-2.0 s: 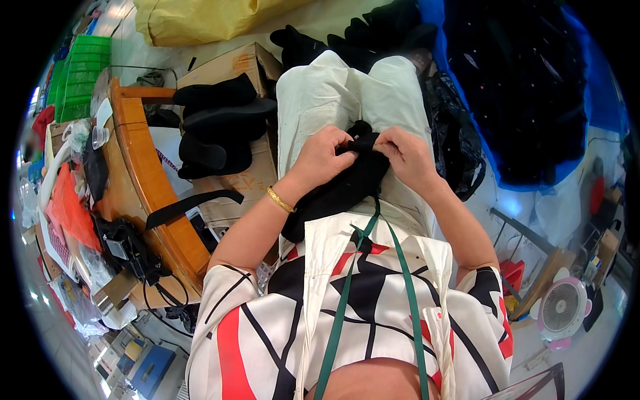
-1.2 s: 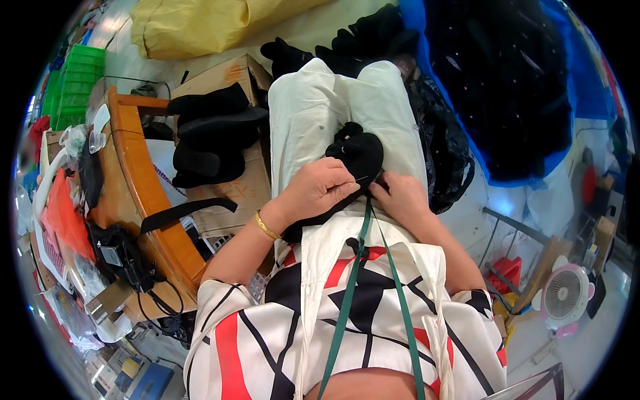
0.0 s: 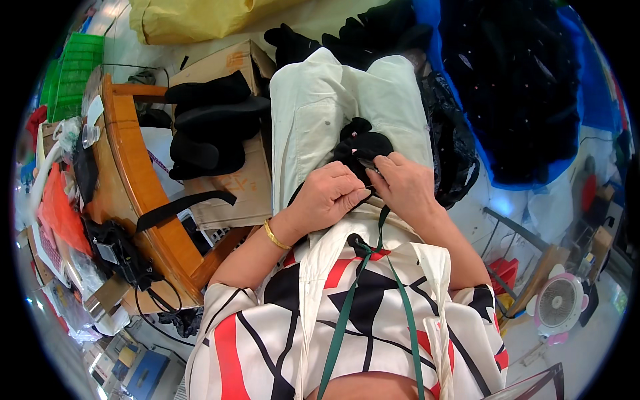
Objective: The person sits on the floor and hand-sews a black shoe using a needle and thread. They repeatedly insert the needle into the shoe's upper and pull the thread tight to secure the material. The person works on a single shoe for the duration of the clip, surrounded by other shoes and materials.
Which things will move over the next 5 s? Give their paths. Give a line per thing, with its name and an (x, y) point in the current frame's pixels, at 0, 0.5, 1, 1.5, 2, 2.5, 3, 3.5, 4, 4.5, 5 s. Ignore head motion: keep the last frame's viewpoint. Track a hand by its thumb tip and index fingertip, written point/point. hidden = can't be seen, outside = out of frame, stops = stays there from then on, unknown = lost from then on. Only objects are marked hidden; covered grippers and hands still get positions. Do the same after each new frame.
black shoe with bow: (345, 172) (373, 176) (373, 176) (373, 176) (373, 176) (373, 176) (336, 160) (316, 155) (311, 157) (304, 170) (301, 176)
thread snips on green ribbon: (369, 164) (377, 175) (384, 187) (384, 187) (384, 187) (377, 185) (414, 169) (350, 158) (377, 133) (366, 156) (351, 158)
sewing needle: (358, 190) (361, 172) (386, 168) (409, 151) (405, 150) (411, 152) stops
left hand: (366, 195)/(360, 191) (364, 182)/(365, 186) (387, 175)/(385, 181) (397, 147)/(393, 141) (398, 142)/(396, 139) (349, 126)/(355, 108) (311, 147)/(316, 137) (312, 162)/(313, 154) (333, 161)/(332, 173) (338, 179)/(330, 182) (351, 179)/(332, 189)
right hand: (373, 172)/(379, 167) (368, 175)/(365, 167) (399, 159)/(389, 162) (414, 159)/(414, 156) (408, 153)/(408, 153) (399, 179)/(407, 169) (400, 181)/(403, 169) (349, 164)/(350, 154) (357, 139)/(356, 137) (351, 155)/(362, 153) (345, 155)/(354, 152)

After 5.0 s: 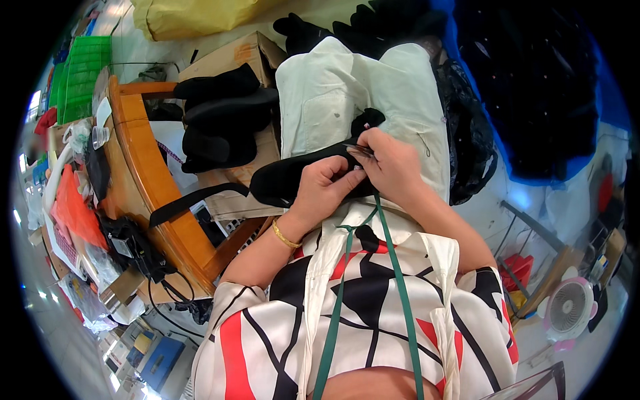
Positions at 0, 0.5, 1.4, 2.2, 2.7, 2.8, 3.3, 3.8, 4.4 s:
black shoe with bow: (308, 173) (330, 162) (306, 113) (303, 75) (364, 157) (372, 165) (347, 162) (318, 134) (306, 141)
thread snips on green ribbon: (362, 152) (385, 145) (364, 120) (411, 126) (361, 188) stops
left hand: (362, 174)/(343, 183) (329, 165)/(323, 176) (292, 120)/(336, 102) (273, 118)/(324, 111) (319, 132)/(334, 132) (322, 133)/(336, 132) (301, 144)/(313, 125) (310, 143)/(321, 125) (310, 124)/(301, 98)
right hand: (355, 149)/(365, 146) (366, 149)/(378, 138) (346, 117)/(348, 105) (385, 131)/(382, 135) (382, 150)/(379, 121) (384, 146)/(376, 129) (375, 122)/(359, 117) (357, 100)/(340, 114) (332, 89)/(334, 97)

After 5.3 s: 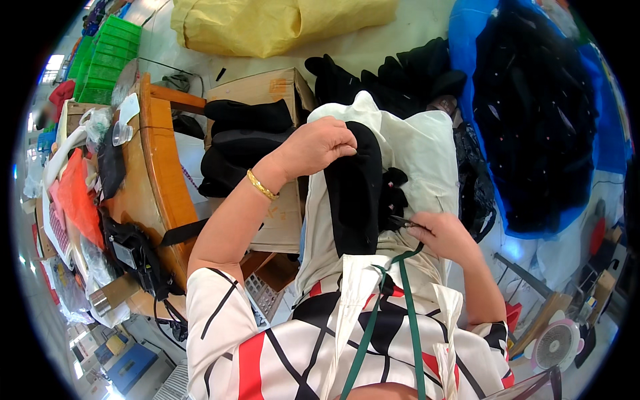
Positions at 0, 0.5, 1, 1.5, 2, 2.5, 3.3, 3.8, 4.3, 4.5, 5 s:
thread snips on green ribbon: (404, 223) (371, 166) (376, 162) (377, 162) (377, 162) (379, 167) stops
left hand: (352, 152)/(350, 148) (354, 164)/(359, 157) (360, 156)/(362, 151) stops
right hand: (409, 232)/(409, 226) (379, 177)/(381, 170) (388, 173)/(388, 165) (384, 171)/(388, 172) (382, 172)/(390, 172) (382, 172)/(390, 174) (382, 174)/(393, 179) (380, 174)/(390, 177) stops

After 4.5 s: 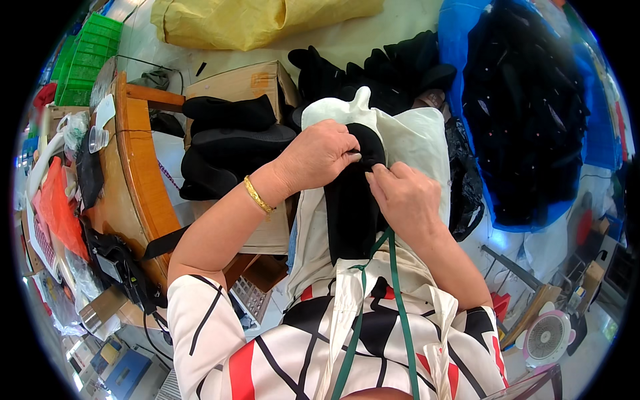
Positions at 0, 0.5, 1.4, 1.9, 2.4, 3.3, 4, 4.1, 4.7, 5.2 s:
thread snips on green ribbon: (371, 171) (367, 171) hidden hidden hidden hidden (380, 221) stops
left hand: (356, 157)/(353, 153) (352, 158)/(352, 151) (342, 164)/(338, 159) (334, 182)/(339, 173) (329, 185)/(340, 176) (309, 189)/(314, 183) (329, 207)/(328, 208) (321, 201)/(319, 202) (240, 211)/(244, 214) (268, 213)/(271, 215)
right hand: (372, 177)/(380, 176) (368, 178)/(380, 180) (365, 168)/(366, 162) (368, 185)/(366, 177) (365, 188)/(359, 173) (367, 182)/(362, 180) (591, 343)/(590, 337) unknown

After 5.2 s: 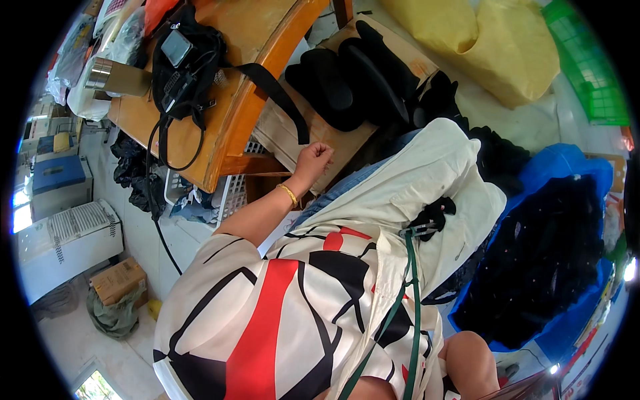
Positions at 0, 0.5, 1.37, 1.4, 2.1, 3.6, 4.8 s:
sewing needle: hidden hidden hidden hidden hidden (459, 242) (469, 250)
length of black thread: hidden hidden hidden hidden (308, 193) hidden (430, 242)
left hand: (331, 150)/(331, 153) (332, 169)/(335, 178) (313, 196)/(312, 193) (312, 197)/(311, 194) (330, 157)/(321, 156) (425, 208)/(416, 222) (436, 247)/(426, 251)

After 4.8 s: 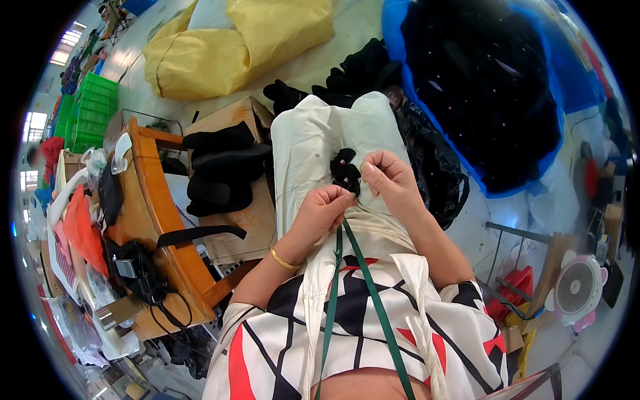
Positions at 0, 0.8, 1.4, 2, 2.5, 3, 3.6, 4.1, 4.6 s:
sewing needle: (363, 168) (344, 175) (335, 183) (327, 185) (334, 170) (310, 191) (305, 192) (305, 197) (313, 194)
length of black thread: (345, 198) (305, 185) (297, 187) (296, 185) (317, 181) (292, 188) (298, 189) (302, 192) (312, 197)
left hand: (352, 195)/(354, 205) (342, 194)/(346, 191) (328, 180)/(334, 181) (323, 189)/(320, 185) (304, 195)/(307, 199) (301, 190)/(311, 202) (314, 206)/(307, 197) (290, 184)/(295, 185) (301, 185)/(305, 185)
right hand: (364, 168)/(362, 169) (347, 182)/(347, 184) (340, 185)/(344, 185) (336, 176)/(336, 184) (335, 170)/(337, 178) (314, 185)/(319, 187) (310, 189)/(315, 193) (313, 198)/(315, 198) (318, 192)/(317, 187)

